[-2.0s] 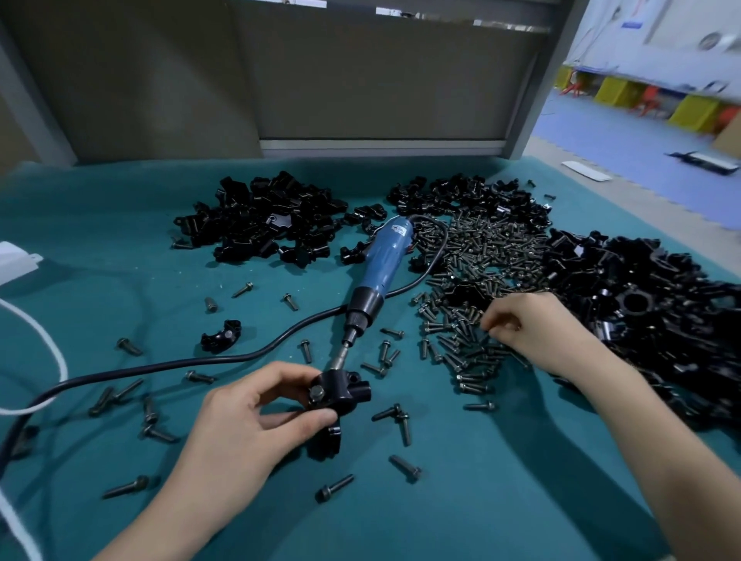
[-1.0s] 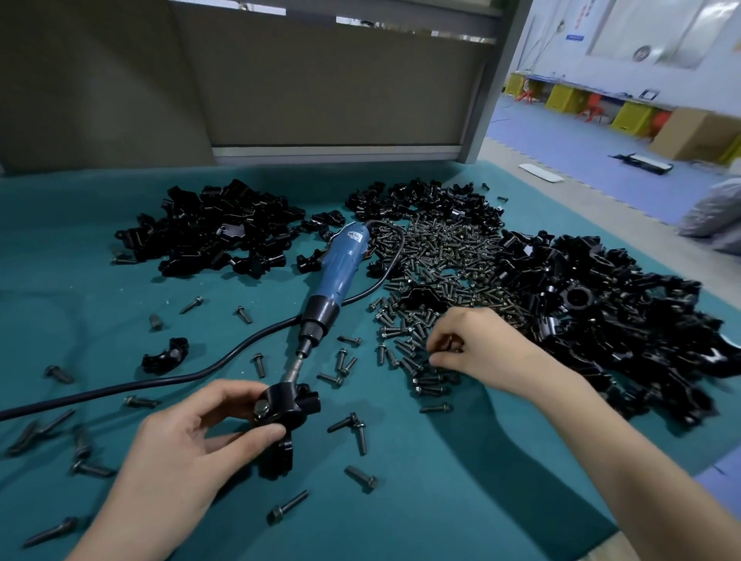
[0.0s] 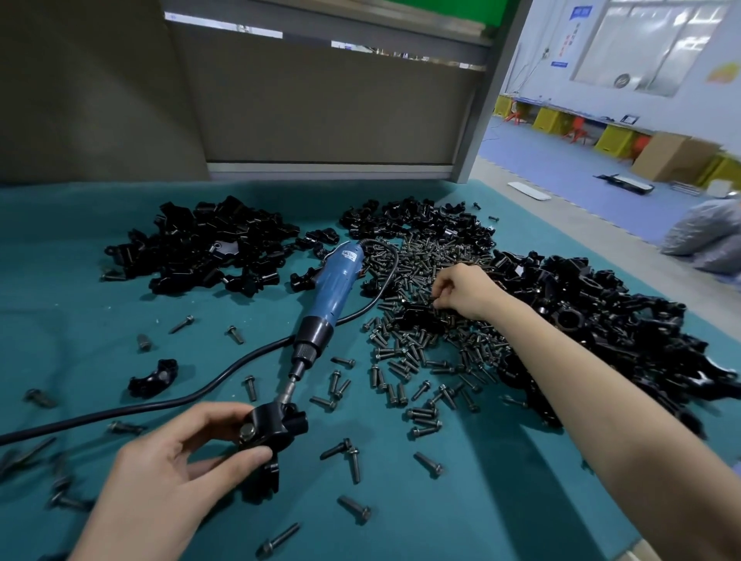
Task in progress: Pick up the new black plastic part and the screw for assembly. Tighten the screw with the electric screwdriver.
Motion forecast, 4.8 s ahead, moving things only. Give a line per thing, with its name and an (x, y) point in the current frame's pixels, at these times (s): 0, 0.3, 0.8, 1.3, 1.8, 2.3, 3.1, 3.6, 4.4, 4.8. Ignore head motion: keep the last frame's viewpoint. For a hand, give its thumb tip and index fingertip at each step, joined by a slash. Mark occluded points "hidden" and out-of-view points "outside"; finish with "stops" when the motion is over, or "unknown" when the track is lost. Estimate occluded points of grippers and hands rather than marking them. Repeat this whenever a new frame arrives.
blue electric screwdriver: (328, 303) (328, 303) (328, 303) (328, 303) (328, 303) (328, 303) (328, 303) (328, 303) (320, 306) (328, 286)
black plastic clamp assembly: (271, 434) (270, 433) (269, 434) (269, 433) (264, 433) (264, 436) (265, 433) (229, 416) (174, 424) (177, 416)
dark metal screw: hidden hidden hidden hidden (411, 254) (282, 392) hidden hidden hidden hidden
left hand: (267, 474)/(267, 420) (266, 470)/(267, 417) (267, 476)/(265, 418) (264, 474)/(264, 418) (264, 467)/(264, 422) (261, 462)/(257, 417) (266, 460)/(260, 421) (238, 447)/(231, 375) (202, 408)/(215, 410) (188, 391)/(215, 408)
right hand: (435, 305)/(436, 300) (438, 304)/(433, 301) (441, 289)/(442, 286) (437, 310)/(442, 301) (414, 257)/(411, 259) (295, 395)/(292, 397) (264, 412)/(281, 406) (242, 387)/(216, 408) (282, 266)/(321, 292) (298, 261)/(324, 272)

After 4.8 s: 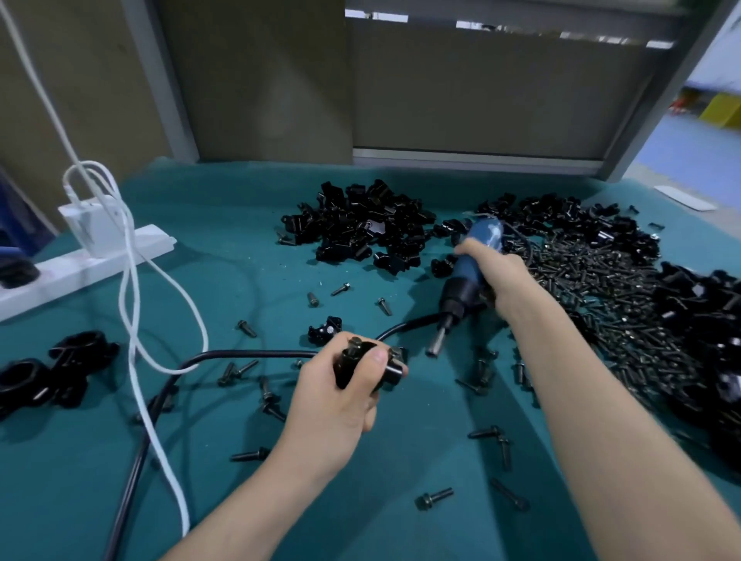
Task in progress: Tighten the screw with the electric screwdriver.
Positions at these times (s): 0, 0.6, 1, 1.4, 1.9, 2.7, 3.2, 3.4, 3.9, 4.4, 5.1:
blue electric screwdriver: (467, 275) (457, 250) (459, 235) (444, 233) (444, 233) (443, 233) (447, 228) (445, 228) (440, 229) (434, 228) (444, 229)
black plastic clamp assembly: (366, 364) (353, 363) (334, 358) (332, 356) (330, 355) (334, 357) (340, 363) (339, 364) (339, 364) (337, 363) (353, 395)
left hand: (381, 345)/(391, 365) (378, 360)/(364, 370) (362, 347)/(351, 356) (356, 346)/(346, 357) (358, 344)/(345, 361) (371, 351)/(351, 366) (376, 361)/(365, 379) (377, 362)/(364, 378) (377, 362)/(362, 378) (379, 360)/(365, 375) (382, 370)/(388, 400)
right hand: (450, 246)/(469, 260) (457, 200)/(447, 220) (451, 192)/(452, 188) (441, 184)/(445, 193) (439, 185)/(434, 187) (439, 187)/(436, 187) (446, 185)/(442, 182) (444, 185)/(440, 182) (438, 184)/(437, 183) (434, 185)/(435, 185) (444, 185)/(433, 178)

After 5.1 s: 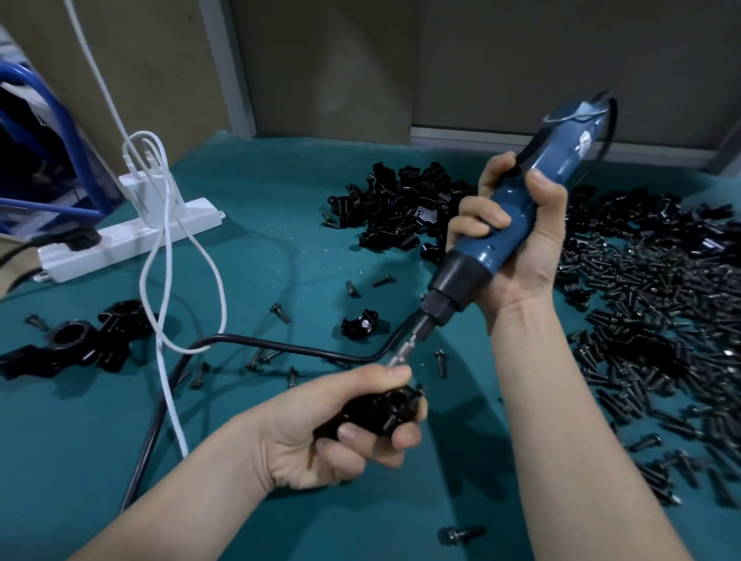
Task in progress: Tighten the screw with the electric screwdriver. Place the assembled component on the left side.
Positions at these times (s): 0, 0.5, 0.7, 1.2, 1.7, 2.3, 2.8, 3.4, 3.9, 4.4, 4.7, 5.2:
blue electric screwdriver: (505, 226) (556, 227) (554, 225) (537, 224) (529, 227) (518, 228) (520, 228) (521, 222) (526, 230) (535, 238) (520, 263) (505, 290)
black plastic clamp assembly: (376, 411) (378, 400) (373, 388) (377, 392) (375, 393) (371, 391) (371, 386) (369, 381) hidden hidden hidden (110, 356)
left hand: (413, 389)/(416, 420) (404, 378)/(417, 402) (395, 357)/(407, 393) (407, 375)/(416, 396) (398, 367)/(414, 390) (396, 362)/(413, 386) (395, 352)/(398, 380) (393, 347)/(394, 376) unknown
right hand: (513, 172)/(499, 163) (581, 171)/(563, 159) (570, 163)/(556, 159) (535, 159)/(527, 157) (523, 162)/(517, 158) (512, 165)/(506, 164) (515, 163)/(509, 160) (518, 158)/(508, 156) (540, 170)/(519, 159) (551, 185)/(528, 173) unknown

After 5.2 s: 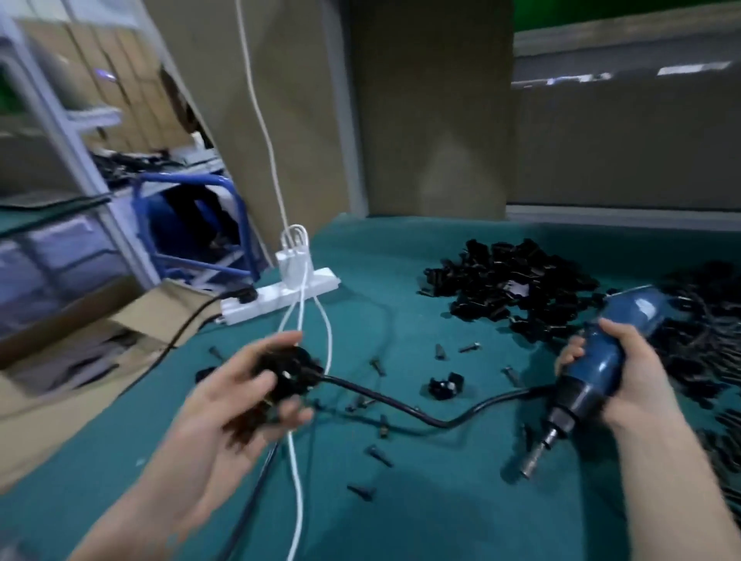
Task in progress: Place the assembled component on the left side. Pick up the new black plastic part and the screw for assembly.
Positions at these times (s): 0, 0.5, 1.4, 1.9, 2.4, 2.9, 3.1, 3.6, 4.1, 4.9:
blue electric screwdriver: (596, 370) (588, 373) (649, 414) (680, 419) (653, 421) stops
black plastic clamp assembly: (281, 376) (264, 334) hidden hidden hidden hidden hidden hidden hidden hidden
black plastic clamp body: hidden hidden (509, 292) (577, 292) (672, 292) (481, 389) (492, 399) (487, 424) (494, 421) (501, 450)
small black plastic clamp cap: hidden hidden hidden hidden (711, 269) (620, 302) (560, 364) (502, 412) (512, 409) (510, 436)
left hand: (282, 385)/(294, 341) (270, 326)/(271, 309) (501, 293)/(512, 290) (656, 293)/(685, 281) outside/(709, 263) (471, 385)/(498, 346) (499, 413)/(505, 368) (499, 440)/(506, 390) (513, 446)/(511, 390) (510, 463)/(514, 426)
right hand: (588, 321)/(587, 332) (572, 320)/(576, 334) (641, 351)/(676, 371) (672, 364)/(725, 384) (733, 286)/outside (606, 286)/(597, 269) (561, 357)/(558, 340) (508, 419)/(502, 401) (519, 425)/(505, 389) (517, 459)/(511, 419)

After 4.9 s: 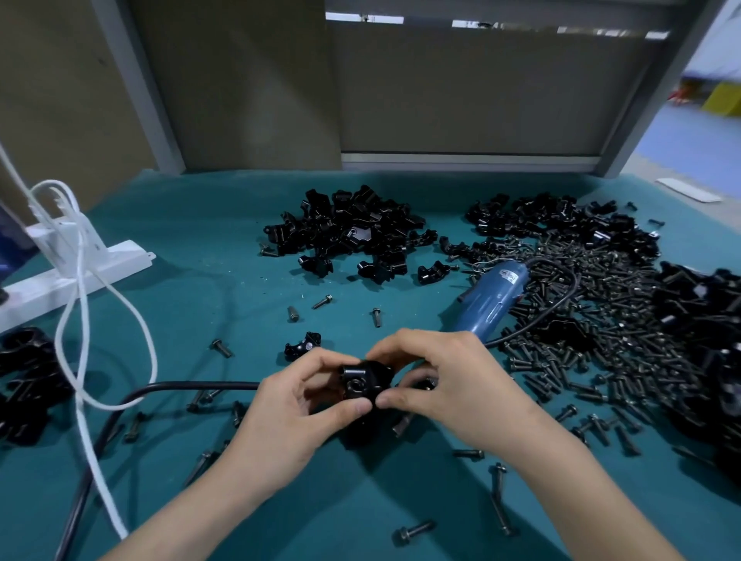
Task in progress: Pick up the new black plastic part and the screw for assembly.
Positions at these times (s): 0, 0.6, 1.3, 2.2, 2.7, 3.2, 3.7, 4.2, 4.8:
small black plastic clamp cap: (366, 379) (368, 377) (365, 382) (363, 378) (365, 379) (359, 378) (351, 373) (355, 373) (349, 380)
left hand: (370, 406)/(368, 369) (363, 412)/(362, 361) (369, 417)/(376, 366) (365, 406)/(375, 377) (366, 405)/(373, 372) (361, 397)/(369, 370) (360, 397)/(362, 338) (366, 397)/(369, 369) (375, 404)/(369, 379)
right hand: (376, 398)/(364, 363) (371, 393)/(366, 359) (372, 392)/(361, 357) (377, 396)/(368, 355) (720, 329)/(703, 334) (656, 319)/(661, 315) (353, 367)/(351, 358) (361, 366)/(351, 357) (359, 375)/(352, 364)

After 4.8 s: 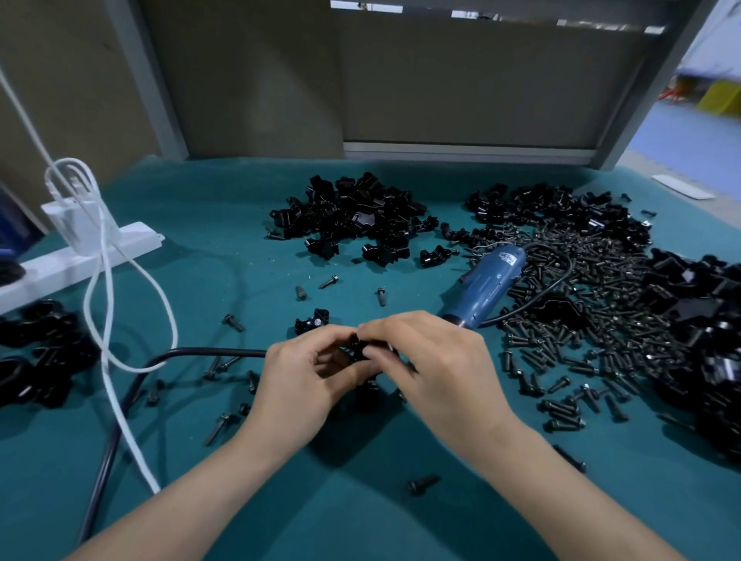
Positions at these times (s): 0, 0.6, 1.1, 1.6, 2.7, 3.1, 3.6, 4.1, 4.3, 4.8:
small black plastic clamp cap: (361, 346) (373, 344) (374, 343) (373, 344) (367, 343) (376, 341) stops
left hand: (386, 367)/(380, 345) (382, 368)/(382, 332) (380, 369)/(380, 320) (380, 370)/(381, 324) (375, 365)/(374, 328) (370, 368)/(377, 340) (363, 371)/(369, 331) (364, 373)/(369, 332) (365, 373)/(370, 332) (371, 372)/(376, 336)
right hand: (370, 343)/(364, 333) (382, 357)/(376, 337) (380, 353)/(376, 329) (383, 351)/(380, 332) (381, 347)/(364, 331) (394, 347)/(378, 314) (626, 284)/(613, 286) (609, 266)/(588, 264) (589, 251)/(575, 249) (578, 249)/(571, 248)

